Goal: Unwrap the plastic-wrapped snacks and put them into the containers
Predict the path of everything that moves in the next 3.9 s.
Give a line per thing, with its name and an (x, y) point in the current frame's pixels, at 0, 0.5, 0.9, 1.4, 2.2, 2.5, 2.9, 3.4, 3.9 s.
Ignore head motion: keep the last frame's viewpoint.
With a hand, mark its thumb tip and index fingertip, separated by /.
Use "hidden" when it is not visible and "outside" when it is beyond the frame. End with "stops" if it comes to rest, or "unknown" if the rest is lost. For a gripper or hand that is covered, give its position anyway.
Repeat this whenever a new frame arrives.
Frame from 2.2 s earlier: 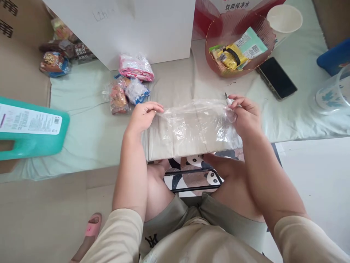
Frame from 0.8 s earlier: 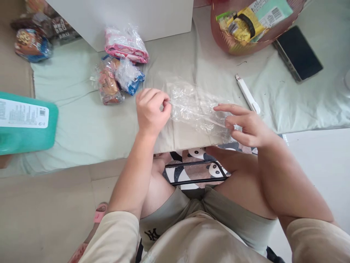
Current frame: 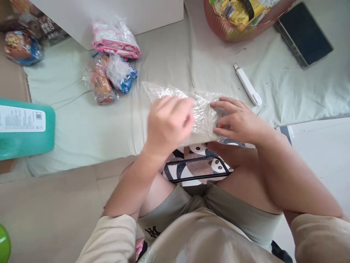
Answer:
clear plastic wrap sheet: (198, 113) (195, 114) (194, 112) (205, 123) (199, 121) (197, 122) (199, 107) (201, 121) (206, 99)
left hand: (185, 113)/(193, 109) (182, 131)/(191, 110) (185, 127)/(190, 109) (195, 127)/(203, 99) (187, 103)/(190, 119) (174, 98)/(184, 110) (189, 105)/(186, 104) (178, 102)/(179, 118) (176, 97)/(174, 97)
right hand: (214, 128)/(220, 134) (210, 111)/(208, 107) (203, 111)/(211, 114) (229, 107)/(237, 109) (217, 104)/(226, 78) (210, 101)/(215, 101) (211, 105)/(211, 102) (228, 95)/(221, 112) (209, 98)/(217, 102)

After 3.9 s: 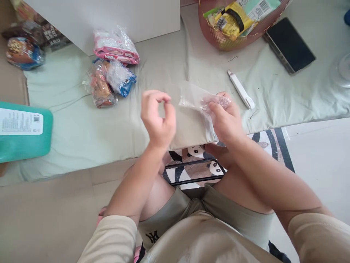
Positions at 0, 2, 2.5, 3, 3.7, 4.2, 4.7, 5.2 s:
clear plastic wrap sheet: (119, 76) (119, 76) (119, 76) (119, 76) (112, 75) (188, 91) (190, 87) (174, 90)
bunch of blue snack packets: (123, 80) (123, 80) (123, 80) (123, 80) (116, 77) (184, 91) (187, 82) (171, 86)
white utility knife: (241, 90) (241, 90) (241, 90) (241, 90) (241, 90) (241, 90) (241, 90) (239, 79)
left hand: (173, 100)/(172, 100) outside unknown
right hand: (205, 101)/(213, 105) (274, 83)/(266, 93) (286, 72)/(274, 88) (243, 84)/(249, 99) (110, 87)/(121, 74) (191, 92)/(191, 92) (221, 90)/(224, 85) (230, 89)/(230, 92)

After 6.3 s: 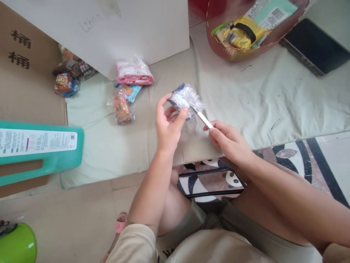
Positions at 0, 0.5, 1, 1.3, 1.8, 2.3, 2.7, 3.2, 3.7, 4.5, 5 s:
clear plastic wrap sheet: (188, 100) (157, 98) (209, 113) (211, 119) (202, 120) (199, 118) (197, 119) (196, 125) (205, 133) (214, 129) (195, 139)
bunch of blue snack packets: (184, 99) (162, 98) (206, 114) (212, 119) (206, 120) (195, 117) (194, 116) (198, 115) (199, 119) (200, 123) (200, 118)
white utility knife: (205, 121) (235, 96) (252, 100) stops
left hand: (187, 110)/(173, 96) (154, 98)/(151, 104) (211, 126)/(193, 109) (203, 127)/(205, 118) (189, 120)/(185, 110) (171, 120)/(170, 111) (177, 118)/(178, 118) (184, 134)/(184, 140) (196, 144)/(192, 146) (194, 136)/(192, 116) (178, 129)/(186, 118)
right hand: (207, 127)/(203, 134) (241, 105)/(237, 100) (205, 126)/(208, 106) (211, 126)/(212, 108) (217, 116)/(211, 113) (240, 105)/(233, 100) (223, 114)/(219, 116) (218, 132)/(213, 118) (215, 137)/(220, 144) (201, 134)/(192, 116) (202, 130)/(199, 107)

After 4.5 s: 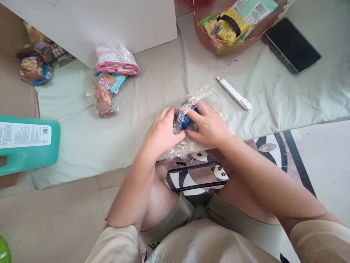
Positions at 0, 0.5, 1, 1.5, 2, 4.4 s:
clear plastic wrap sheet: (197, 121) (177, 129) (185, 134) (183, 124) (172, 136) (185, 108)
bunch of blue snack packets: (187, 118) (187, 112) (204, 106) (261, 31) (207, 6) (207, 6)
left hand: (181, 130)/(179, 110) (163, 122)/(172, 111) (173, 129)/(185, 113) (159, 126)/(172, 114) (157, 134)/(177, 123) (152, 103)/(146, 100)
right hand: (188, 129)/(179, 110) (189, 124)/(185, 100) (196, 111)/(194, 97) (249, 25)/(252, 31) (204, 110)/(210, 80) unknown

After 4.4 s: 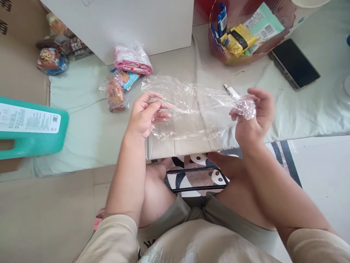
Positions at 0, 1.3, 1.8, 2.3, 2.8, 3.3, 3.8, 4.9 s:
clear plastic wrap sheet: (194, 110) (191, 102) (195, 115) (192, 143) (195, 124) (204, 112) (206, 110) (219, 104)
left hand: (164, 102)/(159, 99) (157, 102)/(150, 104) (155, 90)/(149, 100) (187, 107)/(176, 115) (166, 95)/(164, 95) (193, 113)/(190, 113) (196, 107)/(192, 109) (198, 121)/(192, 122)

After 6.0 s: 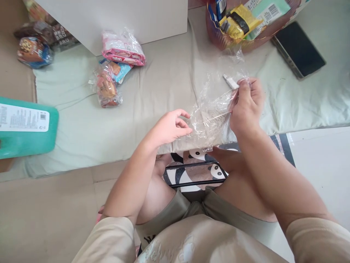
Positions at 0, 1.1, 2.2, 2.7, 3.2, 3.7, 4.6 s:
clear plastic wrap sheet: (214, 106) (217, 104) (206, 119) (198, 104) (200, 120) (194, 110) (198, 113)
left hand: (194, 132)/(189, 120) (195, 130)/(193, 114) (201, 104)/(200, 106) (185, 108)/(184, 98) (188, 109)/(183, 113) (171, 101)/(181, 108) (188, 115)/(184, 103)
right hand: (245, 75)/(238, 88) (244, 77)/(240, 87) (226, 85)/(225, 97) (204, 110)/(202, 101) (216, 104)/(219, 112) (203, 112)/(214, 86) (205, 113)/(201, 106)

